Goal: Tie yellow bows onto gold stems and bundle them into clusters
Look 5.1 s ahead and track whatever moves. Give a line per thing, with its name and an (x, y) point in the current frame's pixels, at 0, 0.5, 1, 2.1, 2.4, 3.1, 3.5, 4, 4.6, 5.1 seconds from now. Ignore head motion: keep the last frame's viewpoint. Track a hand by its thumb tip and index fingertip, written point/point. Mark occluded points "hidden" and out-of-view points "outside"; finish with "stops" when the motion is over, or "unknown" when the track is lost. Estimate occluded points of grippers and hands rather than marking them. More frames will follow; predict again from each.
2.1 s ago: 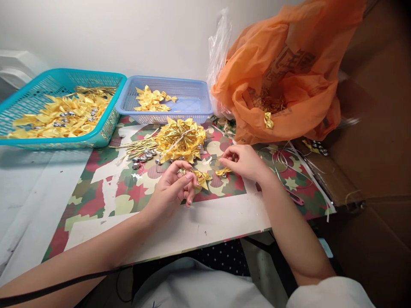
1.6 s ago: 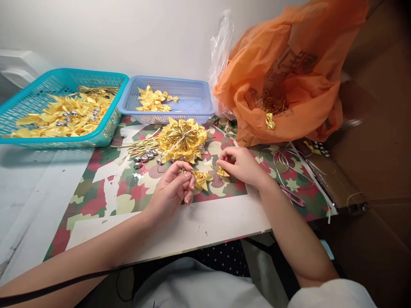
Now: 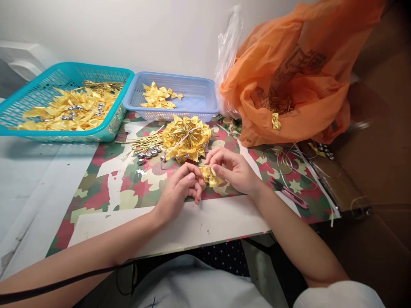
pink thread snips: (291, 194) (291, 194) (291, 194) (255, 189) (237, 192) (234, 194) (236, 194) (232, 197) (231, 196) (229, 196)
small bunch of yellow bows: (204, 175) (200, 180) (208, 185) (215, 182) (214, 180) (212, 180) (212, 179) (210, 180) stops
yellow bow with gold loop: (215, 179) (207, 181) (213, 188) hidden hidden hidden hidden hidden hidden hidden
left hand: (198, 174)/(200, 178) (216, 183)/(205, 173) (217, 189)/(214, 184) (219, 194)/(217, 198) (215, 193)/(215, 197) (211, 197)/(211, 200) (213, 195)/(212, 199) (218, 193)/(218, 194) stops
right hand: (210, 167)/(211, 172) (206, 176)/(207, 180) (217, 196)/(217, 198) (258, 186)/(258, 196) (235, 194)/(232, 196) (233, 195)/(231, 199) (234, 193)/(233, 197) (231, 202)/(231, 193) (232, 201)/(232, 190) (230, 202)/(228, 192)

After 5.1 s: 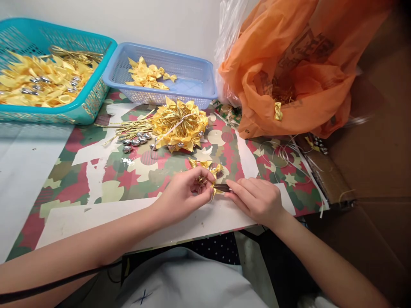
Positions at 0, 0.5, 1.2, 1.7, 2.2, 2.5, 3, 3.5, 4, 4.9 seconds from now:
pink thread snips: (226, 188) (226, 188) (226, 188) (227, 189) (254, 165) (273, 168) stops
small bunch of yellow bows: (204, 171) (204, 171) (205, 171) (205, 172) (209, 174) (204, 176) (202, 174) (207, 182) (200, 190) (192, 171)
yellow bow with gold loop: (278, 111) (278, 111) (278, 111) (278, 111) (278, 111) (278, 111) (278, 111) (278, 111) (279, 108) (198, 168)
left hand: (213, 188)/(213, 185) (213, 188)/(213, 185) (213, 187)/(214, 184) (213, 188)/(214, 185) (213, 187)/(213, 178) (208, 184)/(206, 167) (208, 185)/(205, 158) (211, 195)/(210, 155) (196, 185)/(208, 167) (203, 171)/(202, 171)
right hand: (226, 195)/(224, 184) (226, 193)/(226, 186) (227, 192)/(229, 183) (230, 191)/(231, 184) (242, 166)/(241, 155) (208, 173)/(206, 172) (215, 168)/(210, 167) (210, 168)/(215, 166) (274, 112)/(281, 111) (213, 159)/(215, 171)

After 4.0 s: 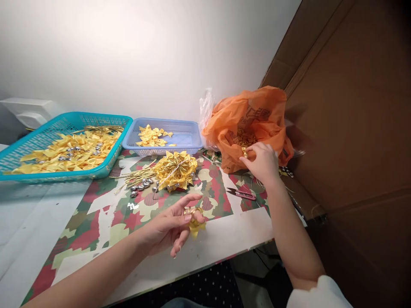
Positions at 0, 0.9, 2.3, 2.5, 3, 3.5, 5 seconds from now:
small bunch of yellow bows: (195, 220) (188, 205) (191, 202) (193, 206) (190, 205) (187, 206) (189, 203)
yellow bow with gold loop: (245, 152) (193, 202) hidden hidden hidden hidden hidden
yellow bow with gold loop: hidden hidden hidden hidden (250, 134) (215, 200) (218, 199)
left hand: (192, 216)/(200, 201) (196, 204)/(196, 205) (191, 205)/(195, 192) (194, 211)/(197, 201) (196, 212)/(198, 208) (198, 211)/(201, 206) (196, 206)/(190, 201)
right hand: (241, 156)/(246, 154) (201, 194)/(204, 202) (241, 142)/(237, 145) (243, 141)/(243, 139) (255, 129)/(253, 130) (215, 192)/(216, 186) (223, 197)/(226, 192)

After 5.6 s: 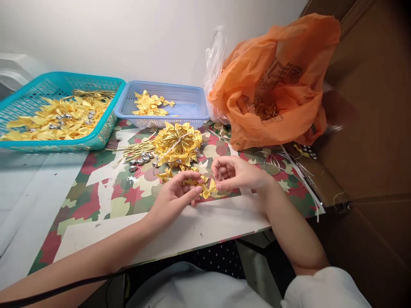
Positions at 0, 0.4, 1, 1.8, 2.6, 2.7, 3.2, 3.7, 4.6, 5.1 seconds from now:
pink thread snips: (257, 177) (257, 177) (257, 177) (257, 177) (257, 177) (254, 175) (246, 170) (211, 189) stops
yellow bow with gold loop: (209, 189) (206, 189) (206, 190) (203, 182) (205, 188) stops
left hand: (203, 187)/(201, 179) (207, 189)/(205, 181) (211, 198)/(205, 185) (206, 191)/(202, 183) (210, 192)/(208, 186) (209, 192)/(207, 185) (209, 196)/(211, 183) stops
right hand: (213, 190)/(216, 178) (210, 190)/(213, 178) (202, 184)/(209, 177) (202, 184)/(209, 167) (206, 169)/(216, 161) (220, 163)/(227, 160) (252, 174)/(246, 175) (220, 192)/(212, 181) (228, 190)/(222, 181) (226, 191)/(219, 183)

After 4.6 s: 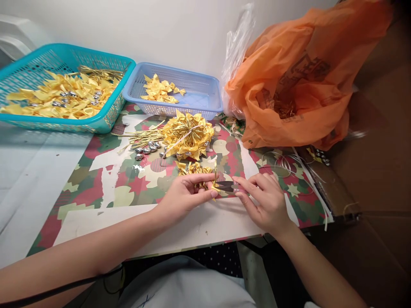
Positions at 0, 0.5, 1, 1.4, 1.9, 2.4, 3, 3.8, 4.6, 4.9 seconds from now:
pink thread snips: (229, 187) (227, 187) (253, 167) (278, 176) stops
small bunch of yellow bows: (195, 173) (195, 173) (196, 174) (200, 177) (206, 181) (209, 192) (205, 189) (203, 183) (204, 183) (194, 169)
yellow bow with silver bell: hidden hidden hidden hidden hidden hidden (283, 90) (220, 206) (221, 204) (223, 195)
yellow bow with gold loop: hidden hidden hidden hidden hidden hidden (293, 98) (229, 164) (226, 158) (226, 158)
left hand: (220, 194)/(221, 176) (219, 194)/(219, 178) (219, 194)/(221, 180) (220, 199)/(221, 181) (218, 190)/(213, 176) (217, 186)/(212, 179) (213, 190)/(209, 180) (214, 186)/(209, 180) (207, 181)/(202, 178) (211, 187)/(211, 183)
right hand: (239, 190)/(233, 179) (237, 190)/(230, 181) (254, 171)/(253, 165) (227, 178)/(224, 167) (220, 174)/(220, 180) (283, 103)/(280, 101) (286, 86)/(293, 76) (232, 157)/(228, 149) (226, 198)/(227, 200) (224, 196)/(229, 197)

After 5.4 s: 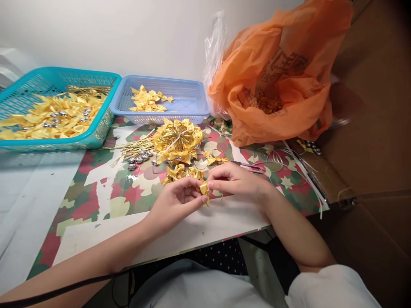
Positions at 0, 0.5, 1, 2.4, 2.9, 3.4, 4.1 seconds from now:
small bunch of yellow bows: (184, 175) (183, 176) (196, 184) (194, 179) (193, 179) (194, 183) (192, 182)
yellow bow with silver bell: (205, 191) (202, 178) hidden hidden hidden hidden hidden
yellow bow with gold loop: (215, 159) (215, 159) (215, 159) hidden hidden (220, 161) (223, 167)
left hand: (211, 197)/(206, 191) (205, 193)/(202, 182) (206, 187)/(200, 173) (201, 189)/(196, 173) (201, 188)/(195, 169) (201, 185)/(194, 166) (201, 184)/(198, 181)
right hand: (206, 187)/(213, 197) (202, 180)/(217, 185) (207, 169)/(206, 169) (212, 167)/(208, 173) (201, 175)/(190, 174) (220, 154)/(221, 154) (218, 162)/(219, 166)

